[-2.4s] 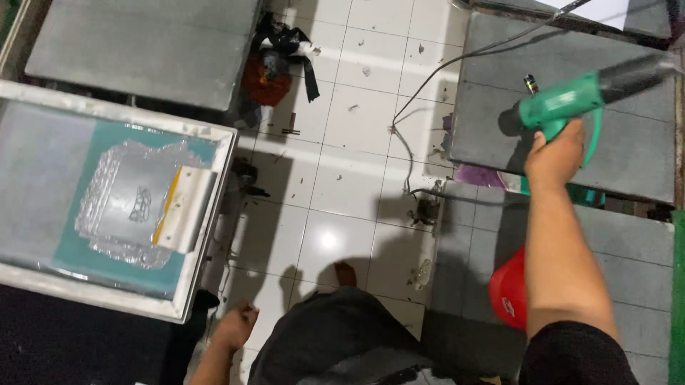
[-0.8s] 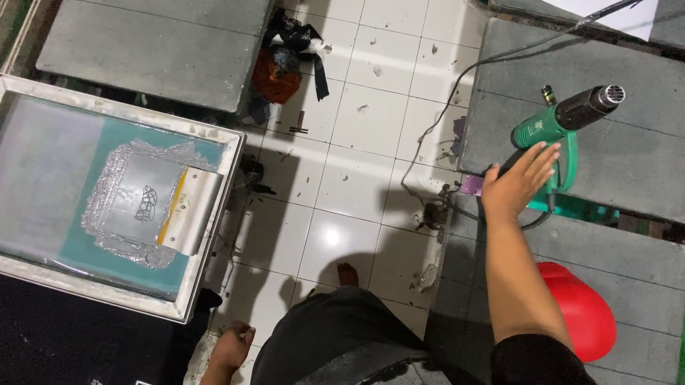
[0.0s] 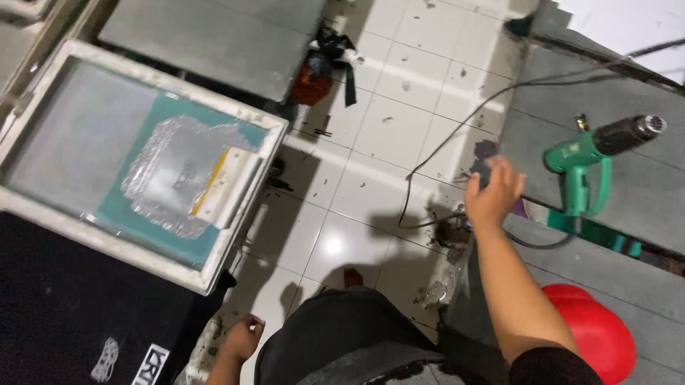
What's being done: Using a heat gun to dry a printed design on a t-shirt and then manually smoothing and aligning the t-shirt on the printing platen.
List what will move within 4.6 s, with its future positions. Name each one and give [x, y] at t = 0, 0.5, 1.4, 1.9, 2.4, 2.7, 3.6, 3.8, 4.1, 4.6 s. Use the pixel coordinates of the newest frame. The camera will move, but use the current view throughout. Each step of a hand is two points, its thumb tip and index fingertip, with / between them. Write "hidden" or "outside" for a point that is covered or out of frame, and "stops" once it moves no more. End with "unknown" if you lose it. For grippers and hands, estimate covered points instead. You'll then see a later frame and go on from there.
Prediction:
black printed t-shirt: [86, 315] [86, 315] [86, 315] [110, 307] [116, 306] [123, 307] [109, 304] [108, 306] [116, 313] [121, 318]
left hand: [262, 322]/[260, 326] outside outside outside outside outside outside outside outside outside
right hand: [475, 177]/[485, 163] [255, 302]/[251, 303] [173, 329]/[176, 289] [182, 323]/[200, 312] [198, 317]/[205, 325] [209, 323]/[213, 332] [188, 309]/[201, 320] [191, 309]/[202, 321] [201, 314]/[211, 327] [210, 318]/[222, 333]

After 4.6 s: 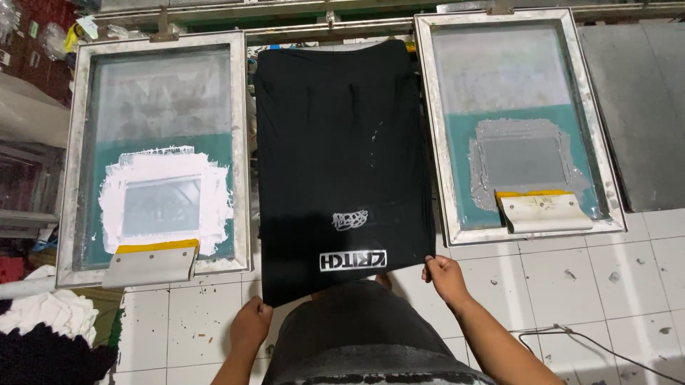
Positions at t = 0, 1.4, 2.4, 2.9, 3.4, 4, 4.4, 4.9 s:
black printed t-shirt: [344, 166] [343, 145] [343, 151] [345, 150] [344, 143] [340, 142] stops
left hand: [263, 309]/[260, 319] [295, 245]/[296, 244] [261, 103]/[267, 98] [265, 87]/[268, 87] [315, 119]/[307, 96] [314, 156]/[315, 135] [308, 207]/[306, 182] [305, 258]/[311, 246]
right hand: [428, 258]/[426, 277] [393, 211]/[396, 223] [412, 83]/[411, 83] [413, 81]/[412, 82] [371, 120]/[379, 97] [389, 142]/[394, 123] [398, 217]/[403, 190] [413, 255]/[422, 244]

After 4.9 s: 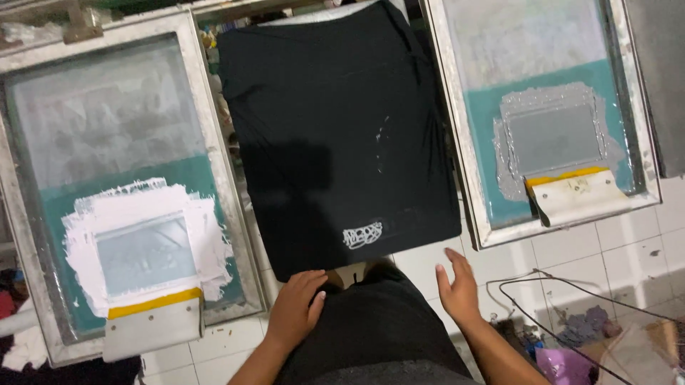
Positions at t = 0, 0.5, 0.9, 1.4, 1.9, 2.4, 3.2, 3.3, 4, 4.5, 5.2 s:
black printed t-shirt: [340, 141] [345, 149] [348, 153] [348, 164] [347, 161] [348, 162] [352, 171] [352, 173] [343, 154] [343, 149] [344, 148]
left hand: [323, 293]/[327, 275] [298, 265]/[308, 270] [296, 276]/[303, 281] [294, 293]/[301, 299] [298, 287]/[302, 306] [309, 298]/[312, 318] [309, 311]/[305, 333] [309, 311]/[306, 332] [309, 285]/[300, 290] [311, 164]/[305, 155] [246, 110]/[244, 100]
right hand: [439, 264]/[445, 247] [444, 230]/[437, 242] [448, 237]/[441, 249] [460, 248]/[455, 258] [450, 240]/[443, 251] [448, 238]/[440, 247] [457, 247]/[452, 261] [458, 249]/[452, 261] [437, 244]/[436, 249] [405, 132]/[404, 120] [420, 62]/[416, 61]

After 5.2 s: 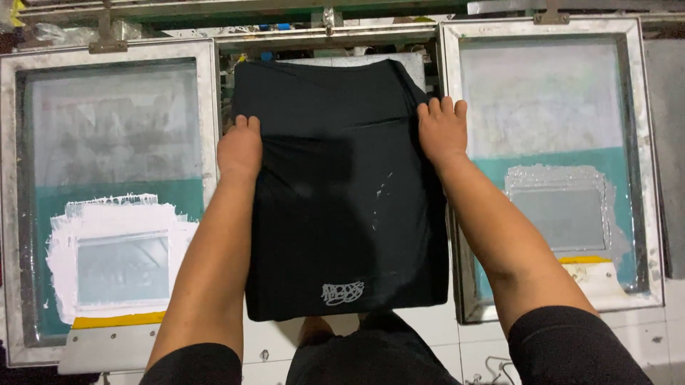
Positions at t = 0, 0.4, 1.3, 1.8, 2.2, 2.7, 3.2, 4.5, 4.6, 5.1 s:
black printed t-shirt: [342, 187] [336, 184] [341, 188] [341, 190] [340, 194] [336, 209] [337, 214] [341, 216] [335, 219] [337, 213]
left hand: [250, 138]/[251, 128] [320, 196]/[315, 167] [298, 211]/[295, 184] [278, 221]/[274, 198] [301, 248]/[293, 223] [316, 324]/[319, 293] [324, 327]/[320, 289] [321, 310]/[303, 274] [334, 301]/[318, 268] [312, 318]/[304, 279]
right hand: [430, 119]/[427, 117] [358, 213]/[361, 179] [378, 208]/[386, 175] [381, 208]/[387, 176] [368, 273]/[360, 242] [367, 322]/[361, 292] [360, 322]/[363, 289] [357, 315]/[373, 284] [336, 318]/[345, 284] [382, 311]/[401, 281]

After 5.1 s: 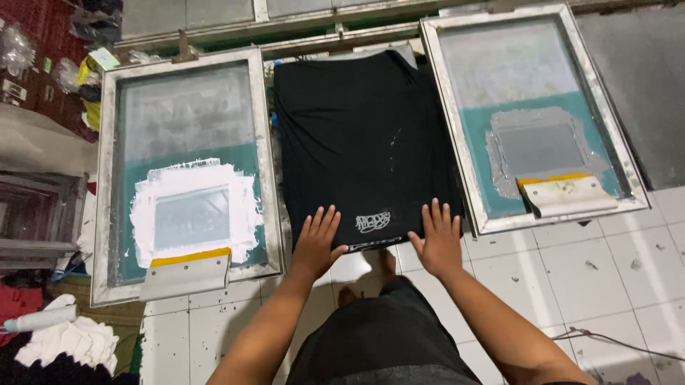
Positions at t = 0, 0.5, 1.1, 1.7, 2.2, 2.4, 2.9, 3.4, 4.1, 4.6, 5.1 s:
left hand: [349, 247]/[339, 213] [356, 250]/[355, 218] [367, 255]/[367, 223] [351, 243]/[335, 211] [345, 246]/[332, 212] [345, 245]/[332, 212] [346, 244]/[331, 211] [345, 244]/[331, 212] [345, 244]/[331, 212] [343, 244]/[330, 212] [370, 200]/[367, 180]
right hand: [408, 233]/[421, 205] [395, 238]/[395, 209] [377, 242]/[375, 213] [368, 233]/[366, 206] [376, 224]/[376, 196] [364, 242]/[361, 213] [365, 240]/[367, 209] [399, 228]/[411, 200] [400, 233]/[413, 203] [409, 237]/[418, 207] [434, 193]/[388, 187]

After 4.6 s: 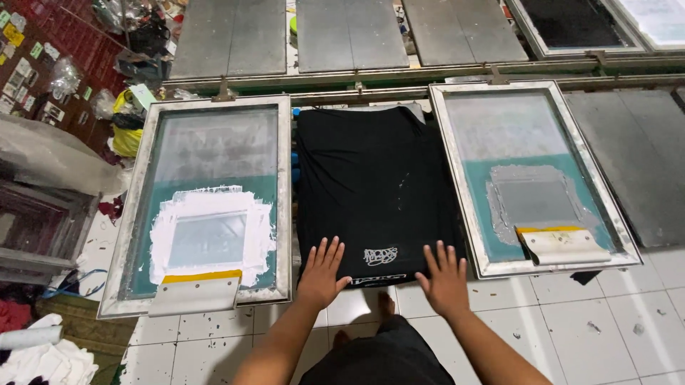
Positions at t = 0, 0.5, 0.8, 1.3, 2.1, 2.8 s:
left hand: [351, 277]/[343, 244] [382, 234]/[379, 216] [383, 223]/[394, 226] [379, 231]/[389, 242] [452, 249]/[450, 247] [491, 255]/[484, 275]
right hand: [415, 275]/[424, 247] [442, 231]/[398, 223] [415, 236]/[376, 234] [383, 271]/[370, 268] [588, 238]/[582, 228] [647, 248]/[634, 258]

